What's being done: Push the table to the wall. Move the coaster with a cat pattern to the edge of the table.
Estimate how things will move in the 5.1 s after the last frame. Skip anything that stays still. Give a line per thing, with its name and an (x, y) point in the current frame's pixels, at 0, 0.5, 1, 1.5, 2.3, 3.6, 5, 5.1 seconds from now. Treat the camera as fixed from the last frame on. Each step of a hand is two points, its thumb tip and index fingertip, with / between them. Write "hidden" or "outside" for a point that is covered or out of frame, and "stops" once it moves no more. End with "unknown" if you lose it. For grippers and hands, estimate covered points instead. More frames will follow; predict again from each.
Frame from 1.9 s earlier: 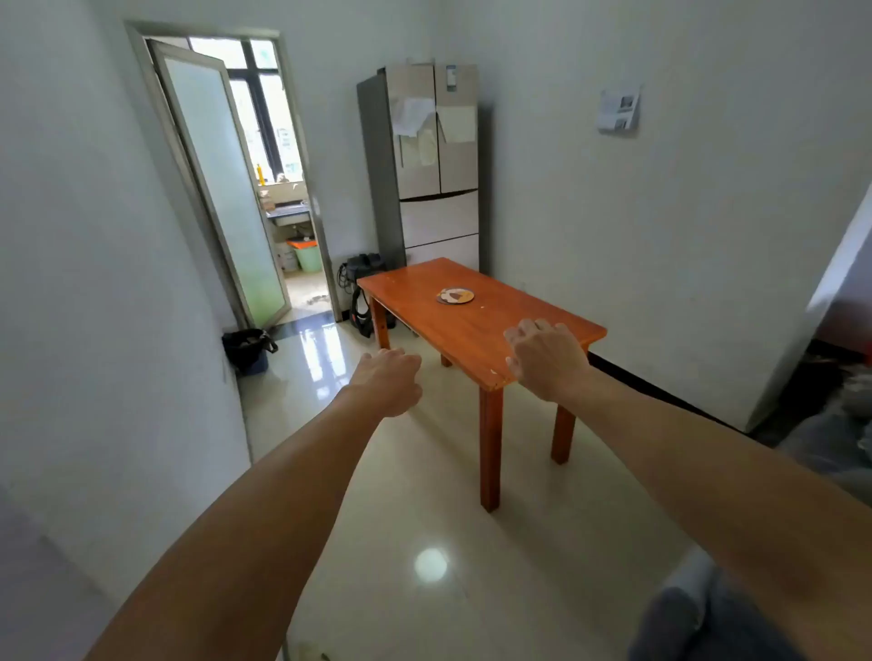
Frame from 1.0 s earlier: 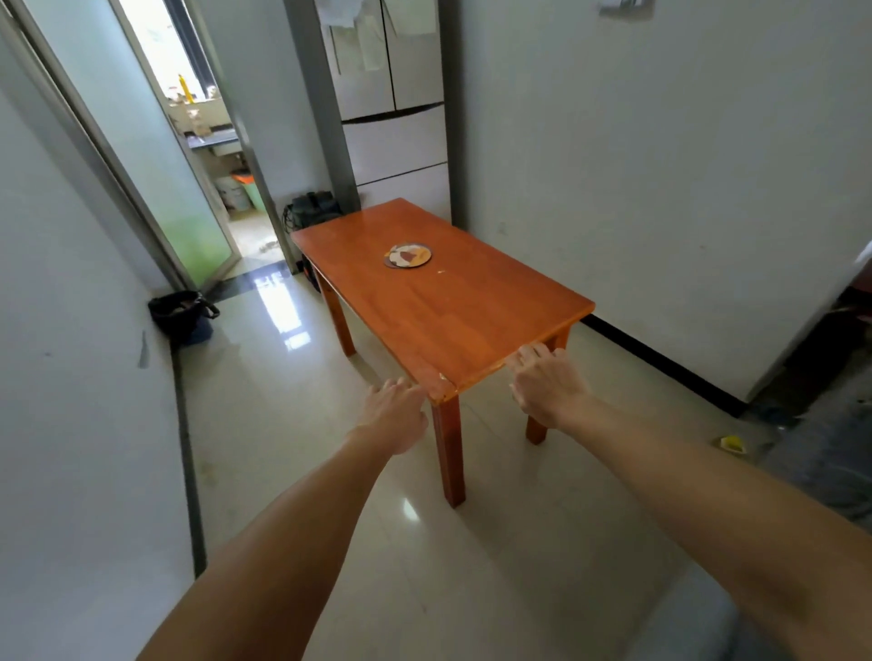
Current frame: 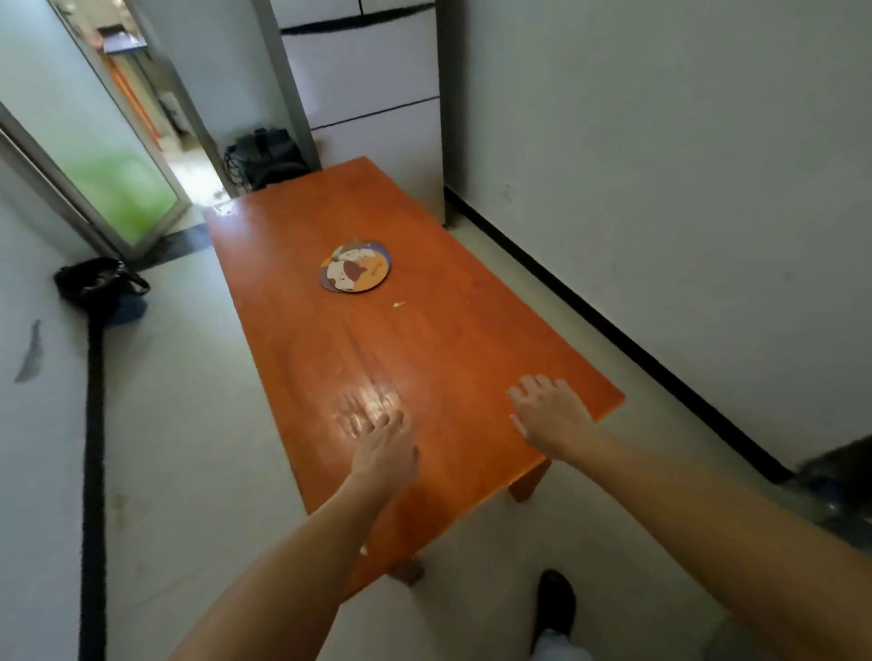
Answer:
orange cat-pattern coaster: (358, 268) (358, 268) (358, 268) (358, 270) (411, 284) (481, 441) (474, 434) (474, 434)
left hand: (415, 444)/(412, 421) (413, 388)/(404, 378) (374, 342)/(356, 334) (380, 352)/(357, 343) (377, 354)/(355, 343) (449, 462)/(446, 470) (426, 480)/(419, 485) (395, 494)/(391, 506)
right hand: (510, 415)/(514, 396) (487, 336)/(482, 323) (402, 276)/(400, 269) (365, 273)/(385, 257) (414, 273)/(406, 275) (506, 408)/(505, 409) (457, 413)/(453, 406) (425, 430)/(418, 424)

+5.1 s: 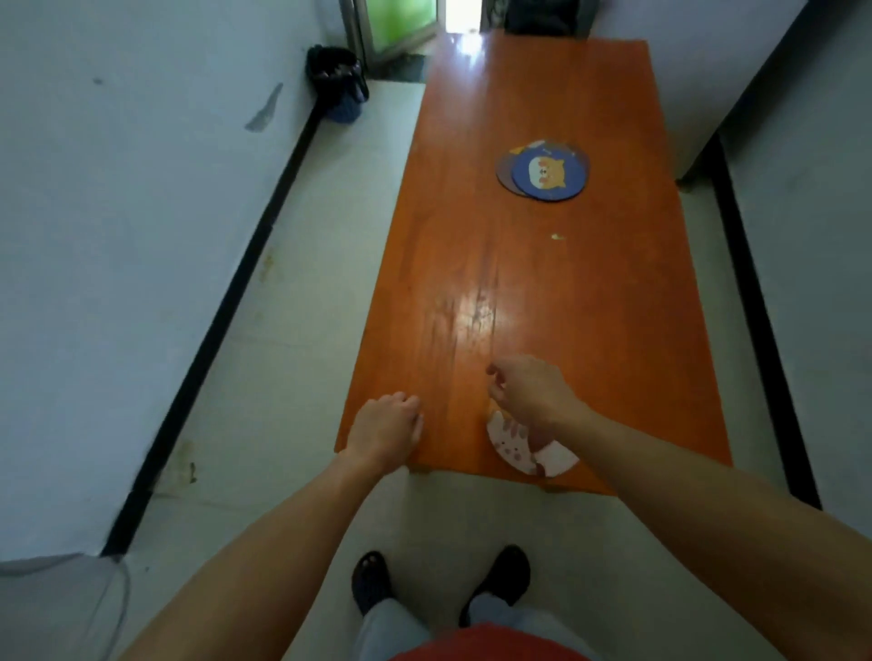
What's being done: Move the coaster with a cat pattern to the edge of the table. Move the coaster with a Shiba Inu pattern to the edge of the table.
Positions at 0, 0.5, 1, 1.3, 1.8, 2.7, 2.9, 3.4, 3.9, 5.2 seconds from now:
blue Shiba Inu coaster: (549, 173) (549, 173) (549, 173) (549, 173) (549, 173) (547, 175) (549, 182) (512, 125) (444, 156) (438, 166)
left hand: (422, 411)/(413, 417) (132, 397)/(133, 403) (101, 271)/(98, 279) (144, 168)/(142, 177) (275, 76)/(277, 82) (474, 106)/(474, 115) (488, 113)/(487, 121) (522, 97)/(524, 108) (445, 130)/(446, 118) (456, 97)/(461, 104)
right hand: (487, 378)/(486, 368) (244, 349)/(253, 337) (227, 256)/(235, 251) (257, 182)/(264, 179) (360, 116)/(362, 118) (543, 171)/(566, 189) (542, 176)/(564, 202) (521, 128)/(522, 124) (444, 169)/(441, 169) (484, 130)/(496, 142)

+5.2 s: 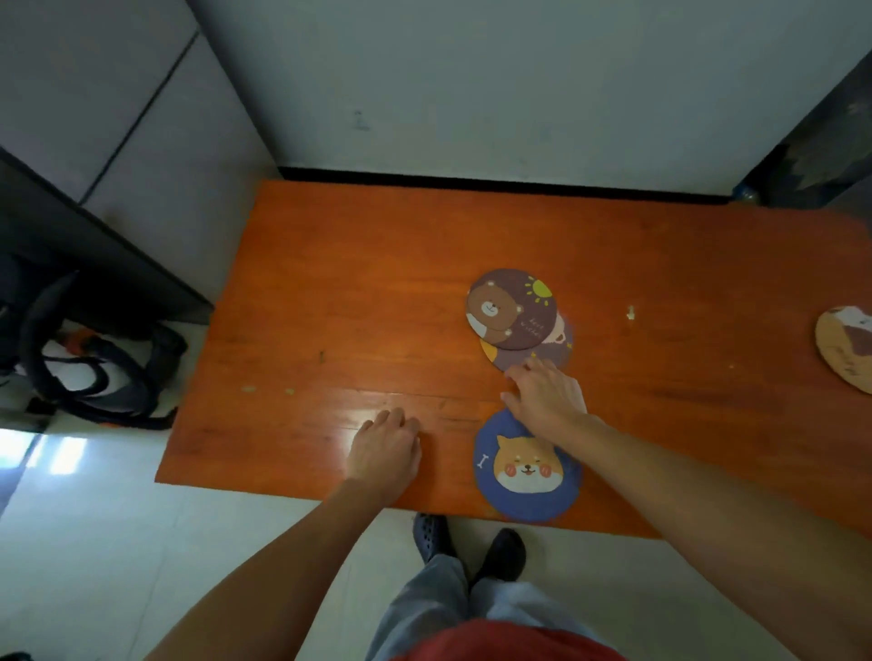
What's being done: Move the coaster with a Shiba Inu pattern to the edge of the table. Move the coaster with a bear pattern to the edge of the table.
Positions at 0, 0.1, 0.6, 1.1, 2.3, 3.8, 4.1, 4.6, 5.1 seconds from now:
brown bear coaster with sun: (511, 308) (511, 308) (511, 308) (511, 308) (511, 308) (513, 315) (483, 301) (290, 305) (294, 317)
left hand: (416, 435)/(414, 428) (378, 429)/(377, 419) (77, 587)/(76, 578) outside (33, 210)/(48, 211) (315, 263)/(348, 250) (316, 262)/(349, 249) (317, 260)/(349, 248) (300, 264)/(330, 257)
right hand: (502, 387)/(508, 371) (462, 380)/(468, 364) (166, 470)/(171, 448) outside (146, 244)/(165, 244) (501, 308)/(527, 338) (466, 301)/(465, 304) (260, 303)/(263, 304) (275, 318)/(262, 327)

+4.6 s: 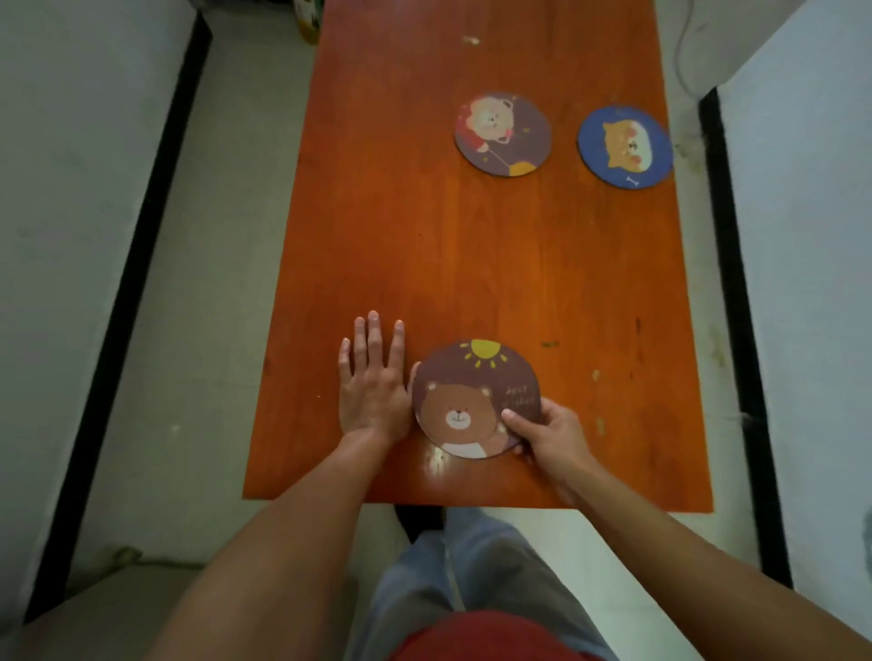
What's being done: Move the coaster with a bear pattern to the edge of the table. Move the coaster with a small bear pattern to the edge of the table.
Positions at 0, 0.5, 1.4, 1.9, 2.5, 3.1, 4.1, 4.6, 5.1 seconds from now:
brown bear coaster with sun: (476, 398) (481, 400) (490, 436) stops
left hand: (414, 365)/(392, 325) (419, 390)/(402, 352) (449, 475)/(442, 424) (211, 319)/(202, 326) outside outside outside (411, 18)/(421, 30) (399, 27)/(418, 40)
right hand: (505, 417)/(503, 415) (511, 403)/(527, 416) (524, 438)/(546, 405) (307, 270)/(306, 244) outside (72, 2)/outside (401, 18)/(421, 33) (490, 119)/(504, 148) (501, 150)/(495, 152)

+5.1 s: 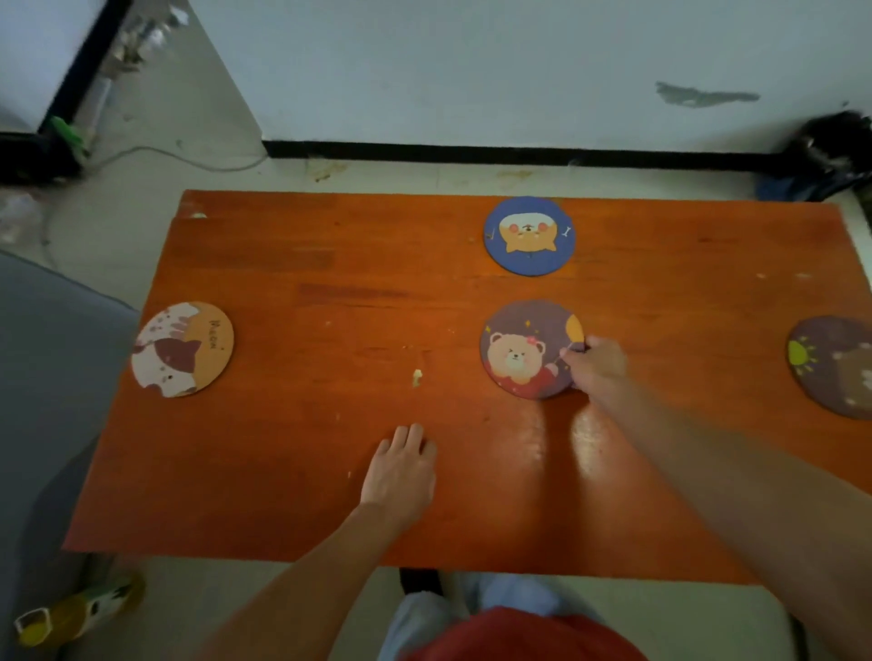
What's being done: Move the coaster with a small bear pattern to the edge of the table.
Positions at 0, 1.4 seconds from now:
purple coaster with small pale bear: (533, 349) (492, 505)
left hand: (429, 462)/(428, 439) (430, 494)/(418, 448)
right hand: (563, 349)/(569, 356) (531, 501)/(539, 503)

